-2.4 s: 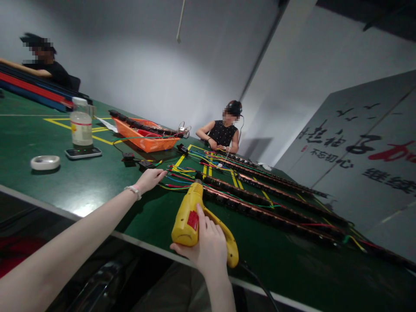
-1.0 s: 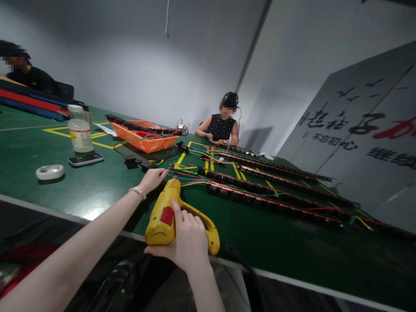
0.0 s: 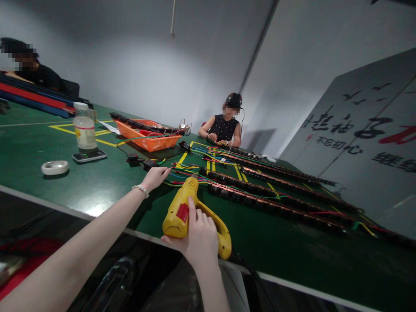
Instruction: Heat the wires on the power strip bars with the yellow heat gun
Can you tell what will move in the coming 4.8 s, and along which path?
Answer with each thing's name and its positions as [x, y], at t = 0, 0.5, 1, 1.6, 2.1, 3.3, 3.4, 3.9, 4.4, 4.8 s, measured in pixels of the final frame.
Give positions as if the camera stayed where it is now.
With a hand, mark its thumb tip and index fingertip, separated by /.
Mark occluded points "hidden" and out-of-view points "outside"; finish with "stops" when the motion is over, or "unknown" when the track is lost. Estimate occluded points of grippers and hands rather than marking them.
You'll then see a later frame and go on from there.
yellow heat gun: [184, 211] [155, 208] [164, 211] [196, 212] [182, 211] [170, 213] [175, 213] [198, 214] [197, 222] [195, 227]
left hand: [171, 170]/[166, 178] [170, 172]/[166, 180] [171, 171]/[166, 179] [171, 170]/[166, 178] [171, 169]/[166, 178] [172, 170]/[165, 179] [172, 170]/[165, 178] [171, 171]/[165, 179] [172, 174]/[167, 180] [184, 173]/[180, 176]
right hand: [164, 237]/[191, 198] [125, 246]/[164, 194] [138, 249]/[172, 197] [179, 237]/[204, 199] [162, 239]/[191, 198] [144, 253]/[179, 199] [151, 250]/[186, 199] [182, 239]/[206, 203] [177, 262]/[204, 208] [174, 274]/[202, 210]

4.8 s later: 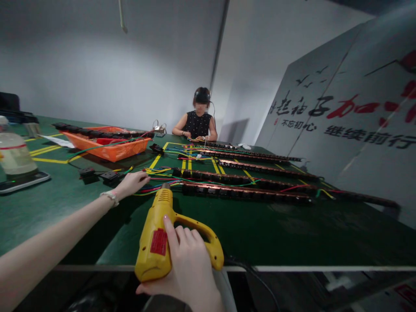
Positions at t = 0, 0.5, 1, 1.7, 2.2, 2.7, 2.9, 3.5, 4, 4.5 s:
yellow heat gun: [160, 237] [162, 240] [159, 236] hidden hidden [165, 222] [162, 236] [177, 244] [175, 237] [151, 239]
black and copper power strip bar with wires: [246, 194] [254, 195] [247, 174] [245, 165] [241, 168] stops
left hand: [152, 177]/[149, 182] [205, 197]/[201, 186] [203, 167]/[199, 158] [192, 162]/[188, 158] [189, 170]/[186, 166] [189, 171]/[190, 175] [189, 178]/[188, 180] [161, 196]/[164, 191] [157, 187]/[153, 188] [138, 182]/[129, 195]
right hand: [136, 301]/[167, 216] [148, 273]/[167, 216] [162, 247]/[167, 217] unknown

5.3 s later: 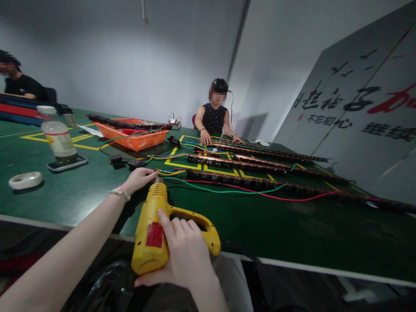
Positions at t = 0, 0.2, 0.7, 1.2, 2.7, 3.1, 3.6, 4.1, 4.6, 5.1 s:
yellow heat gun: [155, 230] [156, 228] [176, 217] [206, 220] [154, 208] [162, 202] [177, 212] [206, 215] [186, 214] [149, 214]
right hand: [130, 292]/[160, 211] [133, 286]/[161, 209] [158, 263]/[181, 201] [196, 259]/[212, 205] [134, 248]/[159, 192] [145, 232]/[168, 187] [163, 255]/[182, 198] [201, 246]/[211, 199] [173, 249]/[193, 198] [125, 261]/[156, 197]

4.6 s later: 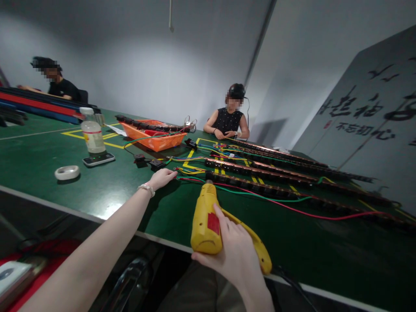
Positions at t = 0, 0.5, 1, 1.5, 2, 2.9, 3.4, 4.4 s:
yellow heat gun: [209, 221] [174, 217] [185, 218] [221, 223] [232, 225] [178, 220] [189, 221] [224, 225]
right hand: [196, 256]/[216, 205] [152, 262]/[181, 200] [167, 262]/[191, 203] [213, 261]/[227, 208] [224, 257]/[239, 209] [156, 269]/[185, 202] [172, 267]/[196, 204] [213, 258]/[231, 209]

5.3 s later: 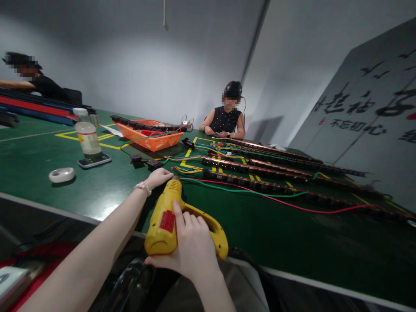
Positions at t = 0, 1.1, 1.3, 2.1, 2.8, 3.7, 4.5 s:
yellow heat gun: [167, 218] [222, 221] [232, 224] [189, 216] [168, 216] [225, 221] [186, 217]
right hand: [142, 269]/[175, 202] [211, 257]/[228, 206] [222, 256]/[239, 209] [169, 254]/[197, 201] [144, 264]/[177, 200] [213, 254]/[232, 207] [164, 262]/[194, 202]

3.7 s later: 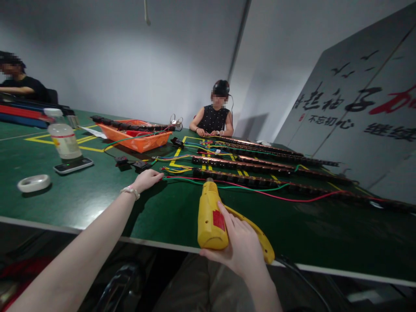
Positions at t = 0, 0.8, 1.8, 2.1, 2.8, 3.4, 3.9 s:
yellow heat gun: [214, 218] [175, 217] [177, 222] [203, 219] [212, 218] [161, 218] [155, 221]
right hand: [204, 251]/[221, 203] [153, 264]/[183, 201] [158, 273]/[183, 204] [190, 262]/[208, 204] [199, 248]/[220, 202] [136, 270]/[171, 201] [126, 273]/[164, 201]

